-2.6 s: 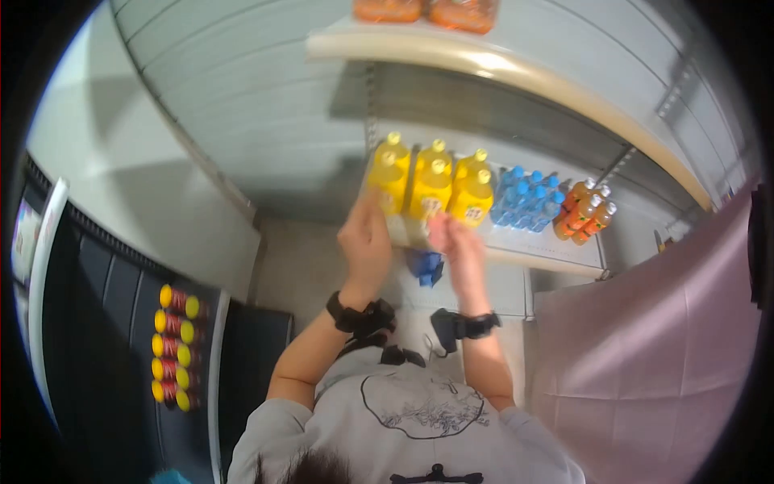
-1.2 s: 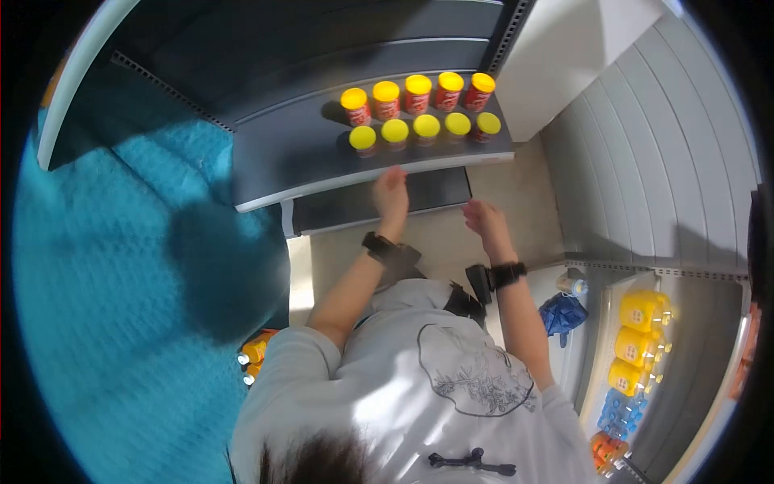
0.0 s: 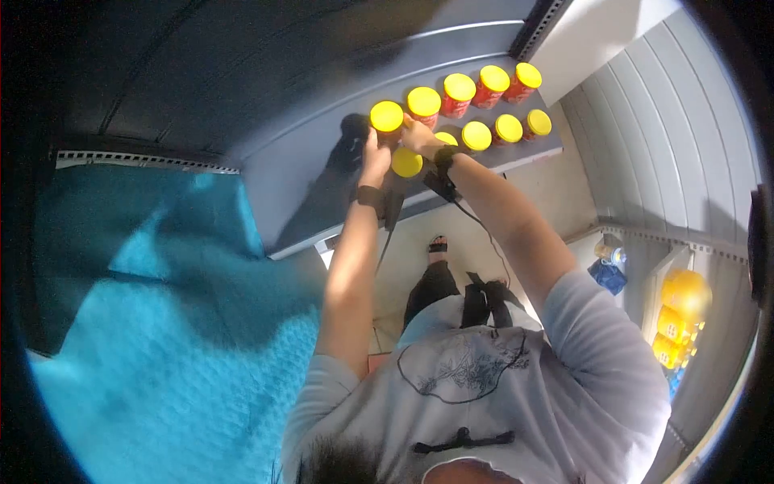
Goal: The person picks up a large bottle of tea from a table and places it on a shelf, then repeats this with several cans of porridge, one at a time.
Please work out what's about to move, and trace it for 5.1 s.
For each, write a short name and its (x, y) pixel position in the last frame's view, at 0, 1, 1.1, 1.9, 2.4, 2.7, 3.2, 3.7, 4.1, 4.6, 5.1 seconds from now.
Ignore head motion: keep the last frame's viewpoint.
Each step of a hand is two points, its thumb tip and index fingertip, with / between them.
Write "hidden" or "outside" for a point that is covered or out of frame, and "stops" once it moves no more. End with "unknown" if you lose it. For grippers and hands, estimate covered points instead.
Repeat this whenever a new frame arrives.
red porridge can with yellow lid: (387, 125) (541, 186) (625, 242) (690, 448) hidden hidden hidden hidden hidden hidden hidden
left hand: (389, 133)/(377, 120) (533, 223)/(517, 175) (612, 274)/(615, 232) unknown
right hand: (392, 130)/(394, 122) (553, 236)/(574, 187) (619, 281)/(648, 246) unknown

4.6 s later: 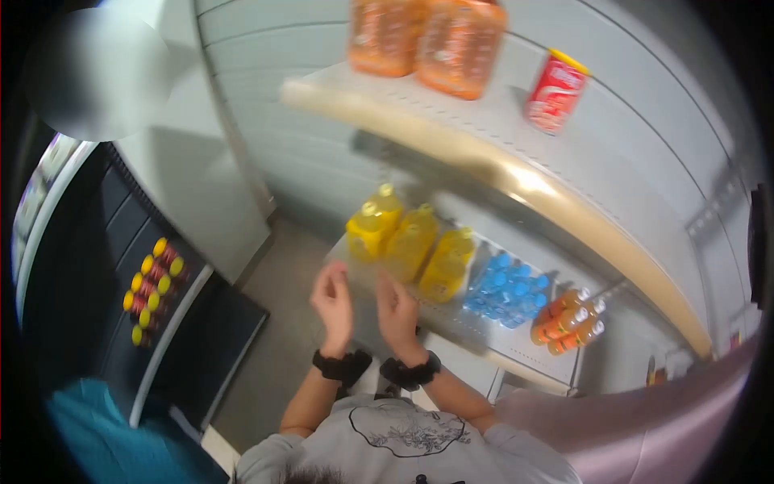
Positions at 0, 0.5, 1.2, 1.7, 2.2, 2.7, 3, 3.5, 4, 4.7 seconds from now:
red porridge can with yellow lid: (134, 304) (134, 304) (134, 304) (134, 304) (135, 305) (106, 295) (90, 302) (112, 300) (190, 268) (591, 266)
left hand: (338, 272)/(340, 265) (226, 334)/(229, 329) (153, 368)/(155, 366) (128, 318)/(130, 322) (135, 311)/(133, 310) (107, 297)/(104, 299) (90, 313)/(83, 310) (109, 316)/(100, 303) (180, 285)/(172, 255) (581, 284)/(577, 214)
right hand: (380, 288)/(381, 274) (268, 325)/(271, 321) (173, 350)/(177, 346) (139, 309)/(143, 306) (137, 313)/(138, 307) (111, 298)/(108, 286) (95, 310)/(90, 289) (116, 315)/(117, 289) (188, 285)/(204, 255) (603, 293)/(628, 252)

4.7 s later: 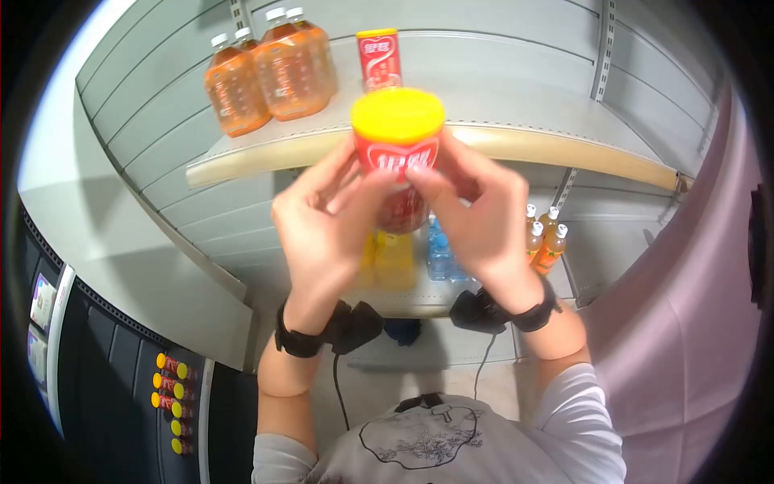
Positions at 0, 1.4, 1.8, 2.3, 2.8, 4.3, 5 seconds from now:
red porridge can with yellow lid: (398, 157) (437, 64) stops
left hand: (386, 173)/(362, 133) (424, 51)/(414, 53) (423, 50)/(413, 52) (426, 47)/(415, 52) (420, 36)/(416, 41) (204, 436)/(205, 431) (167, 413)/(167, 414)
right hand: (420, 168)/(431, 127) (439, 51)/(454, 53) (438, 50)/(450, 54) (438, 49)/(447, 54) (465, 6)/(472, 7) (207, 398)/(207, 396) (159, 399)/(164, 399)

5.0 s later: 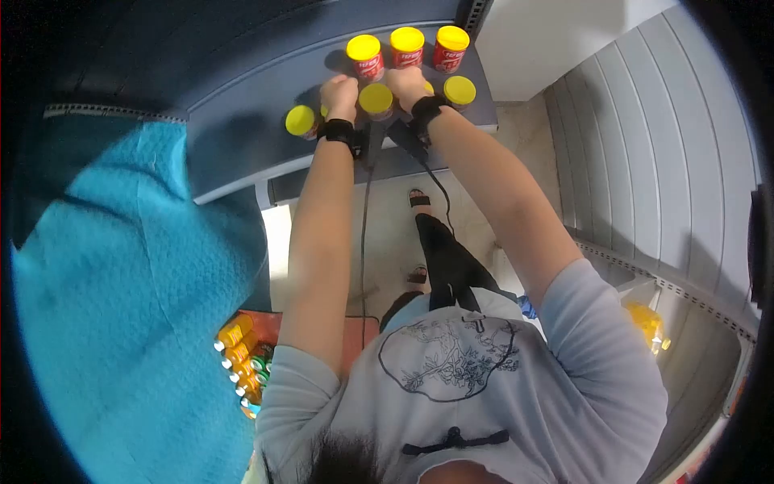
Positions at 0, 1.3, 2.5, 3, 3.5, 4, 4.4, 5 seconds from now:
red porridge can with yellow lid: (365, 58) (375, 113) (591, 448) outside hidden hidden hidden outside
left hand: (352, 82)/(348, 77) (376, 144)/(355, 110) (576, 462)/(598, 449) outside unknown
right hand: (382, 77)/(387, 79) (394, 151)/(406, 115) (578, 461)/(601, 447) outside unknown

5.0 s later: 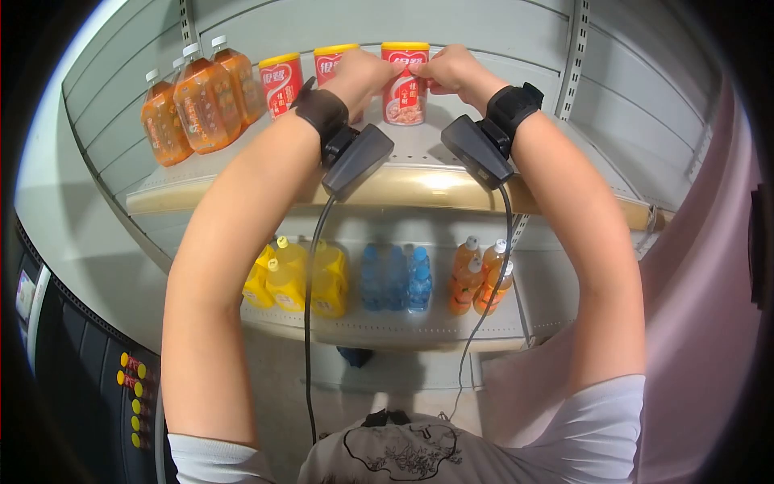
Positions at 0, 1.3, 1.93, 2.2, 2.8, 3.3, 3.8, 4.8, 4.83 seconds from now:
red porridge can with yellow lid: (127, 380) (127, 380) (127, 380) (127, 380) (127, 380) (125, 380) (123, 380) (117, 401) (118, 401)
left hand: (394, 68)/(383, 73) (231, 341)/(235, 335) (203, 419)/(203, 414) (184, 433)/(185, 430) (134, 408)/(134, 408) (131, 386)/(129, 389) (126, 381)/(126, 383) (118, 411)/(112, 406) (120, 412)/(114, 407)
right hand: (410, 68)/(424, 74) (257, 331)/(262, 336) (214, 395)/(219, 400) (187, 406)/(192, 409) (142, 383)/(144, 382) (127, 382)/(129, 376) (124, 382)/(124, 378) (121, 407)/(115, 392) (123, 407)/(118, 392)

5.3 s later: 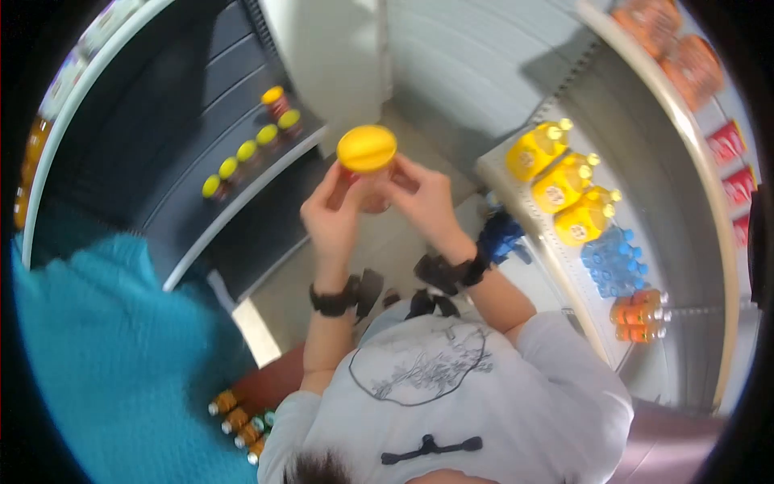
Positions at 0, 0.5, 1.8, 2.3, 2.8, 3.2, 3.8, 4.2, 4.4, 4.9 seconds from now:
red porridge can with yellow lid: (368, 165) (648, 202) (753, 265) (751, 264) (753, 264) (753, 264) (753, 264) (753, 264) (753, 264) hidden
left hand: (362, 184)/(344, 160) (638, 215)/(641, 181) unknown
right hand: (380, 184)/(385, 154) (651, 231)/(655, 213) unknown

